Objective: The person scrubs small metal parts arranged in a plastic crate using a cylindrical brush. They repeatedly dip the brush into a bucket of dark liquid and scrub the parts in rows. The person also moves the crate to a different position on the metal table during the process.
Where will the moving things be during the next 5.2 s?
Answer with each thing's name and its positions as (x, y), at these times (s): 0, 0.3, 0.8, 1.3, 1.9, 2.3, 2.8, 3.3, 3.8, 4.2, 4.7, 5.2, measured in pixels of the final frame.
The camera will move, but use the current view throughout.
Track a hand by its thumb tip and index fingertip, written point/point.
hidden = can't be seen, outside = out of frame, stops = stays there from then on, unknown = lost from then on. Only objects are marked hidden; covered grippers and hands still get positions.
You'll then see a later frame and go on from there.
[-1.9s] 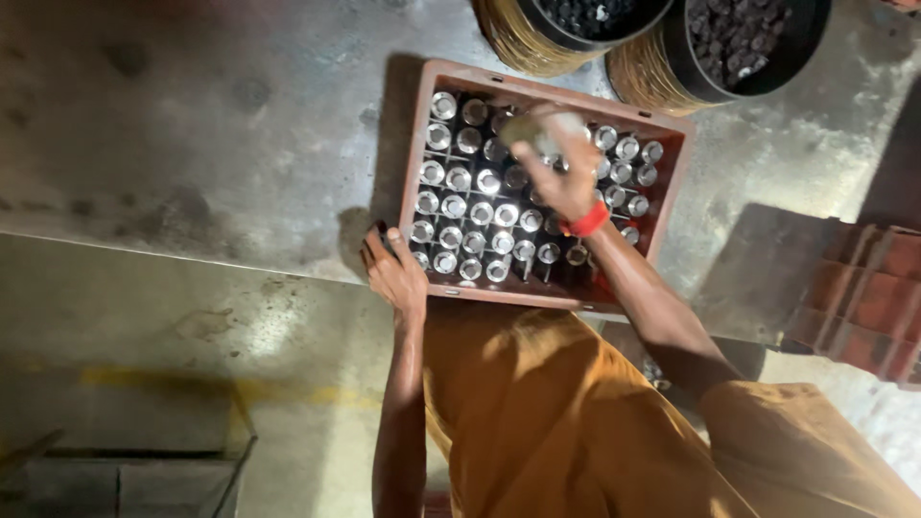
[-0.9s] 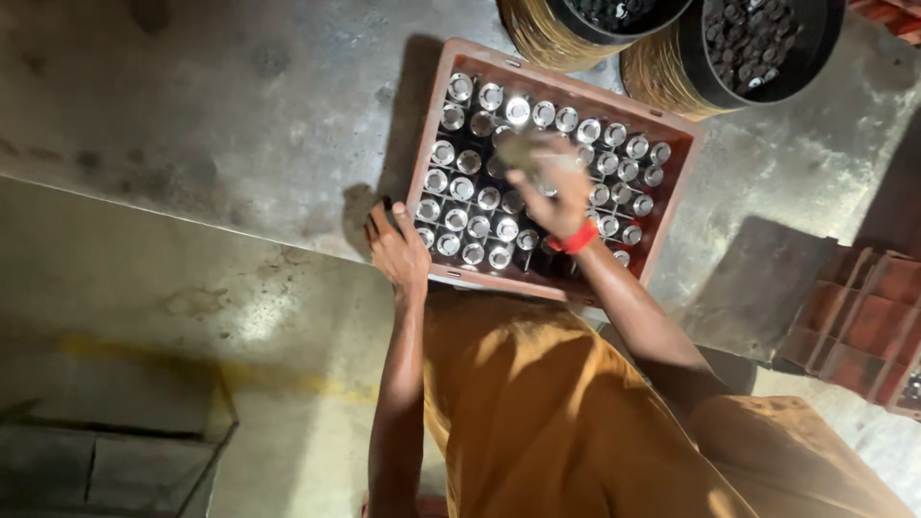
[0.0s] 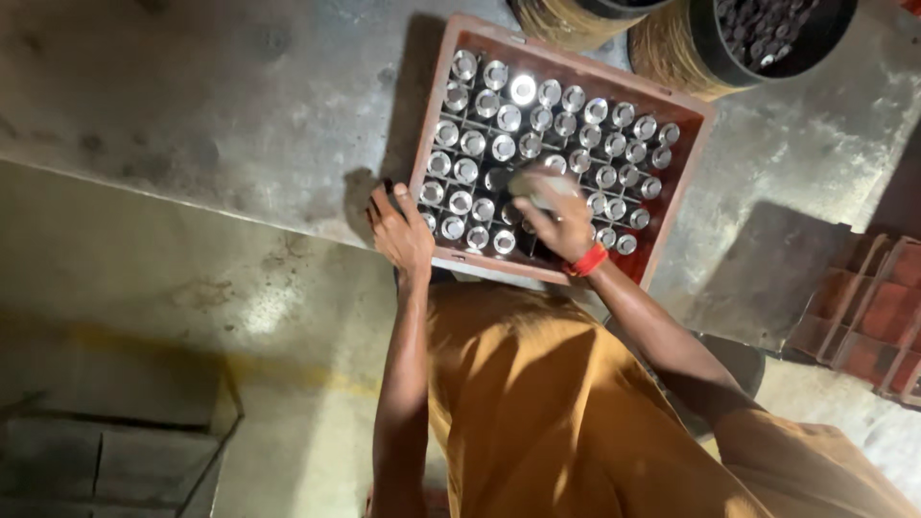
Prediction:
cream cylindrical tool: (541, 189) (499, 214) (521, 247) (532, 236) (512, 205) (468, 198) (493, 175) (500, 165) (502, 145) (501, 80) (509, 59) (537, 63)
right hand: (522, 201)/(527, 180) (486, 241)/(480, 217) (507, 264)/(531, 249) (516, 249)/(538, 229) (498, 218)/(525, 189) (450, 217)/(446, 194) (483, 198)/(505, 169) (482, 180)/(488, 157) (485, 161)/(491, 132) (478, 96)/(486, 65) (489, 77)/(502, 43) (518, 81)/(546, 38)

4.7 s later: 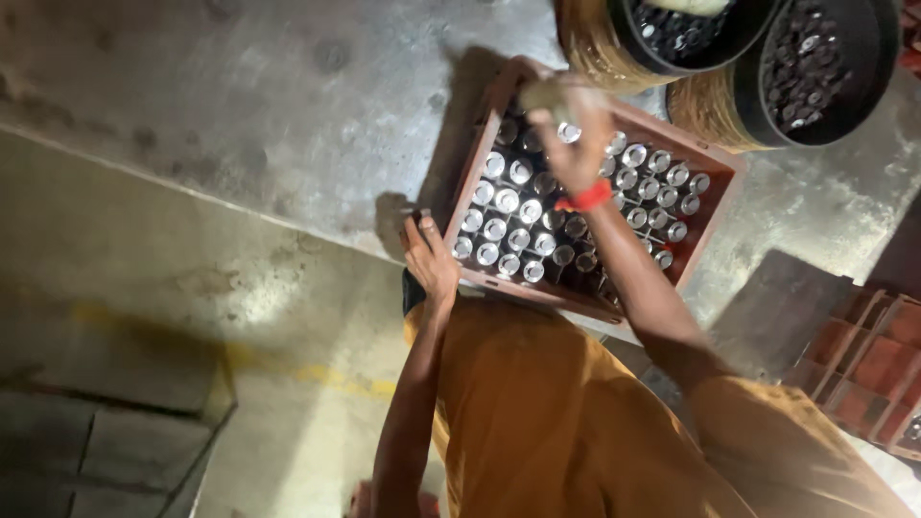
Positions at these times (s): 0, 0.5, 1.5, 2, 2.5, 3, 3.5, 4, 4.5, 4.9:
reddish-brown plastic crate of metal parts: (590, 199) (590, 199) (590, 199) (590, 199) (590, 199) (590, 199) (590, 199) (566, 192) (614, 174) (578, 184)
cream cylindrical tool: (558, 98) (586, 103) (578, 152) (657, 148) (610, 170) (584, 157) (570, 258) (634, 155) (752, 67) (762, 64)
left hand: (427, 218)/(416, 212) (426, 219)/(418, 214) (425, 220)/(416, 214) (419, 212)/(416, 205) (416, 214)/(419, 206) (420, 217)/(418, 207) (486, 230)/(477, 199) (617, 132)/(613, 108) (689, 61)/(739, 20) (607, 90)/(607, 45)
right hand: (537, 112)/(554, 83) (564, 119)/(597, 83) (557, 160)/(580, 130) (611, 152)/(668, 128) (570, 174)/(594, 141) (545, 170)/(578, 144) (535, 252)/(579, 223) (628, 221)/(658, 219) (607, 189)/(613, 187) (627, 220)/(636, 216)

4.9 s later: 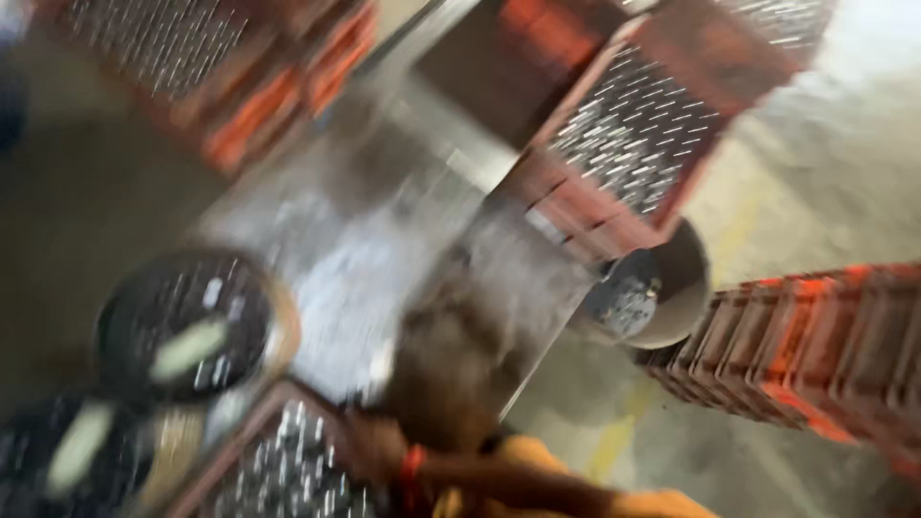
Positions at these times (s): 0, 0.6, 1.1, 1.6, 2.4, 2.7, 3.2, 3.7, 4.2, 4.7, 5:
reddish-brown plastic crate of metal parts: (288, 475) (292, 517) outside (453, 463) (577, 238) (614, 177) (655, 116) (667, 104) (667, 104) (667, 104) hidden
left hand: (213, 420)/(173, 408) outside outside outside (511, 348)/(479, 347) (572, 252)/(534, 252) (610, 185)/(579, 191) (577, 221)/(551, 220) outside outside outside
right hand: (350, 416)/(361, 385) (361, 412)/(381, 380) (384, 416)/(400, 410) (519, 364)/(524, 368) (635, 132)/(629, 136) (671, 81)/(684, 76) (736, 64)/(735, 44) (753, 133)/(753, 107) (606, 278)/(582, 250) outside/(464, 511) outside

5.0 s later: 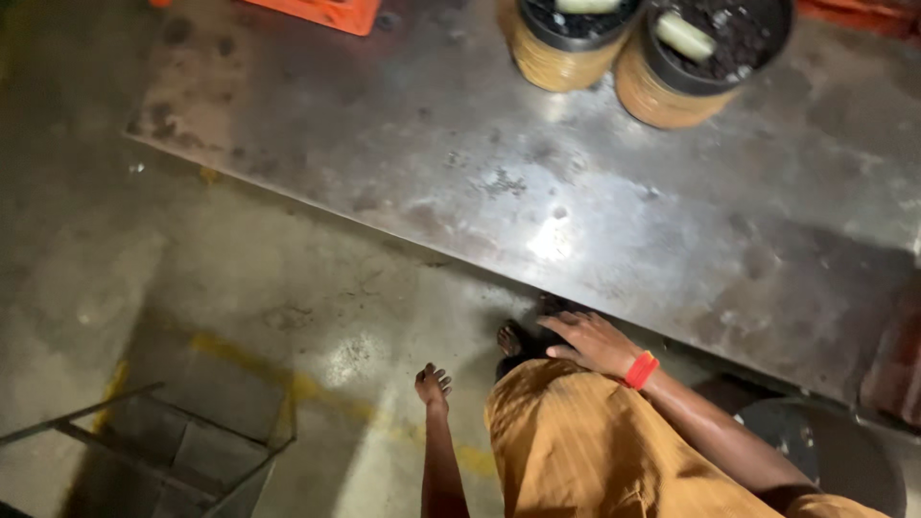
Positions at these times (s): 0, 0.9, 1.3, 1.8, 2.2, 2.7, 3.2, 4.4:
reddish-brown plastic crate of metal parts: hidden outside outside outside outside outside (411, 138) (545, 184)
left hand: (428, 346)/(431, 349) (342, 306)/(347, 315) (224, 200)/(229, 206) outside outside outside (326, 72)/(325, 71) (435, 135)/(418, 124)
right hand: (549, 353)/(540, 318) (458, 151)/(455, 123) outside outside outside (384, 94)/(388, 99) (496, 208)/(492, 214) (642, 209)/(647, 226)

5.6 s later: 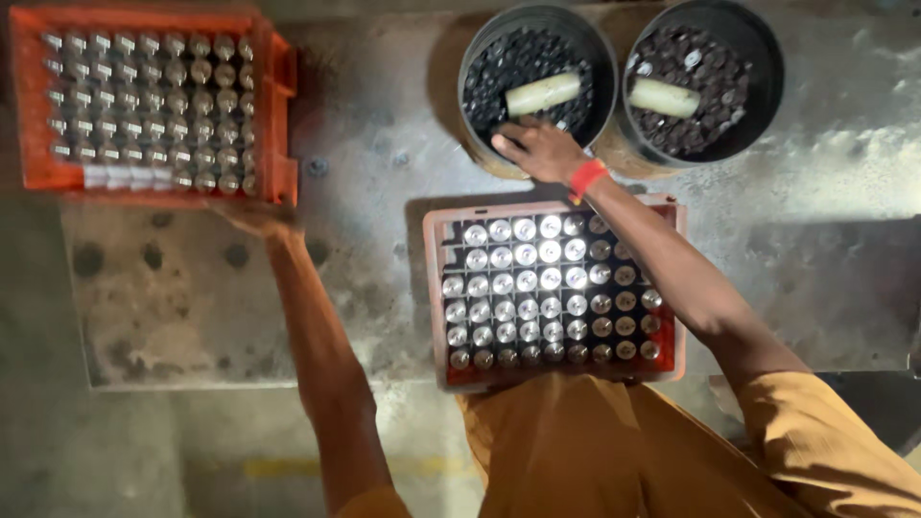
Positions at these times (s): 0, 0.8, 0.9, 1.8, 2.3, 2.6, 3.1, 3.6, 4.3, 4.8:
handful of small black parts: hidden (532, 108) (542, 103) (496, 353) (445, 366) (425, 367) (438, 355) (440, 361) (453, 353) (445, 347)
left hand: (186, 196)/(194, 161) (299, 242)/(281, 226) (354, 273)/(351, 269) (485, 325)/(502, 313) (424, 343)/(436, 336) (403, 359)/(420, 342) (420, 345)/(432, 335) (422, 348)/(435, 338) (448, 330)/(462, 327) (448, 329)/(450, 321)
right hand: (492, 134)/(495, 127) (497, 92)/(513, 98) (507, 77)/(519, 91) (477, 360)/(483, 351) (477, 329)/(475, 314) (481, 348)/(474, 338) (475, 341)/(468, 334) (479, 318)/(478, 307) (481, 314)/(479, 305) (473, 297)/(471, 282)

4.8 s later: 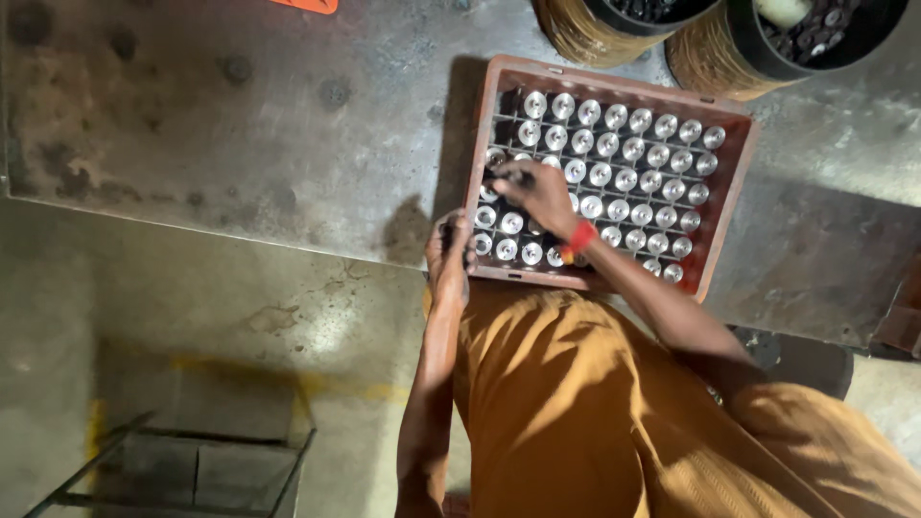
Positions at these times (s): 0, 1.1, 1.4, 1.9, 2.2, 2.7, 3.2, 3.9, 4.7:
handful of small black parts: (453, 240) (493, 251) (452, 277) (488, 274) (482, 277) (490, 274) (534, 285) (498, 272) (513, 279)
left hand: (462, 221)/(464, 214) (500, 244)/(497, 227) (440, 259)/(450, 252) (483, 252)/(494, 241) (472, 248)/(490, 250) (481, 250)/(493, 254) (539, 269)/(540, 239) (498, 240)/(504, 250) (513, 258)/(520, 259)
right hand: (494, 194)/(493, 180) (510, 249)/(496, 248) (512, 256)/(512, 246) (520, 257)/(512, 230) (539, 254)/(536, 237) (534, 268)/(526, 261) (544, 274)/(530, 265) (542, 269)/(536, 259) (561, 272)/(555, 257)

